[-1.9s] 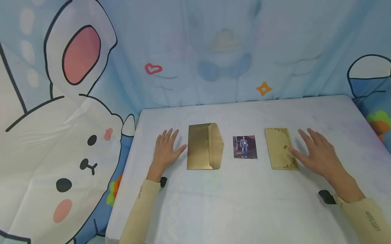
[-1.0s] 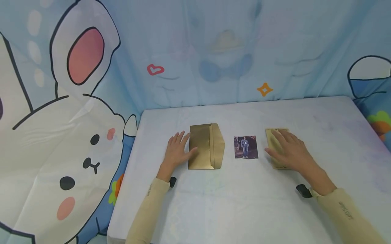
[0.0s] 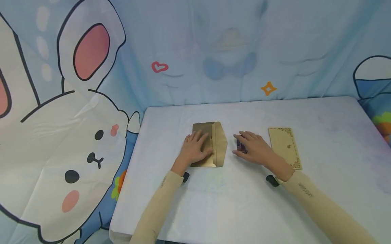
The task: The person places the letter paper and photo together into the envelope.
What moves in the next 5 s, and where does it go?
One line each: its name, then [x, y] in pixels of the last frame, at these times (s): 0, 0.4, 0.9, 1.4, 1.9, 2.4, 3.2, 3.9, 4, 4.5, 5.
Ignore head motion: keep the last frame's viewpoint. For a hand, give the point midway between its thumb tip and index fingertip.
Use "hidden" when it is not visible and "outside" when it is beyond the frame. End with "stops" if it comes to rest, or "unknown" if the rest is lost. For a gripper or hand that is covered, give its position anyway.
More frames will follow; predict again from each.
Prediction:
right hand: [244, 143] [233, 148] [231, 150] [230, 150] [231, 150] [231, 150] [231, 150] [233, 148] [233, 147] [236, 145] [242, 144]

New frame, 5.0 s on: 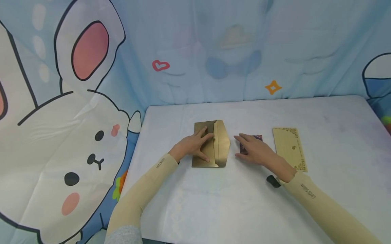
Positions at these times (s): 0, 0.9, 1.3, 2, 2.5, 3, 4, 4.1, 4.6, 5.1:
small photo: [251, 146] [251, 146] [251, 147] [252, 147] [252, 146] [253, 145] [243, 145] [242, 145] [236, 144] [231, 144]
right hand: [245, 145] [256, 143] [261, 143] [265, 141] [264, 142] [269, 139] [263, 138] [262, 138] [255, 137] [249, 137]

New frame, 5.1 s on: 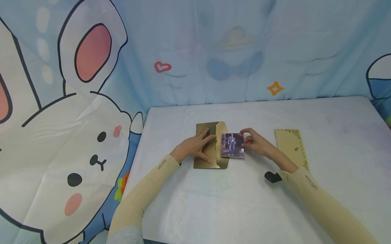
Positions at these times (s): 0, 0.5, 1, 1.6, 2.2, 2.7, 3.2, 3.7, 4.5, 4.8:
small photo: [233, 145] [228, 146] [224, 146] [221, 146] [218, 147] stops
right hand: [251, 138] [246, 138] [242, 138] [238, 138] [236, 138] [233, 138] [231, 138] [230, 139] [228, 140] [227, 141]

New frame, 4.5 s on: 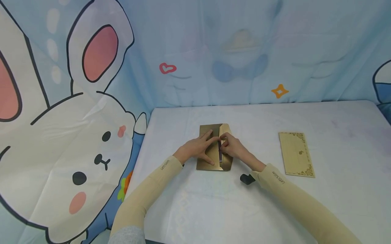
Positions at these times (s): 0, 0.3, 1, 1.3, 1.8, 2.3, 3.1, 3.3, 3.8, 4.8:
right hand: [231, 142] [231, 142] [229, 143] [230, 142] [236, 145] [252, 143] [276, 144] [284, 143] [305, 142] [315, 149]

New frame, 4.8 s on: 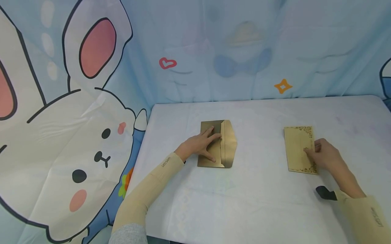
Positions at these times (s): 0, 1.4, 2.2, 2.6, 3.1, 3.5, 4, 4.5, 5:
cream letter paper with ornate border: [301, 149] [274, 146] [254, 144] [248, 144] [240, 143] [235, 143] [232, 144] [228, 143] [225, 142]
right hand: [318, 146] [293, 140] [272, 138] [266, 139] [258, 138] [253, 138] [250, 138] [247, 138] [242, 139]

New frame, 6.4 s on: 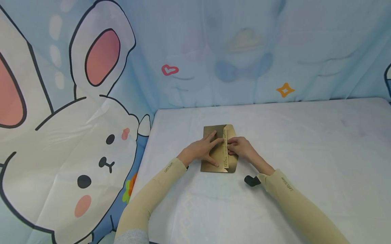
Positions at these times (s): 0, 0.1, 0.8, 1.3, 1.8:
right hand: [237, 143] [237, 143] [236, 143] [235, 144] [245, 143]

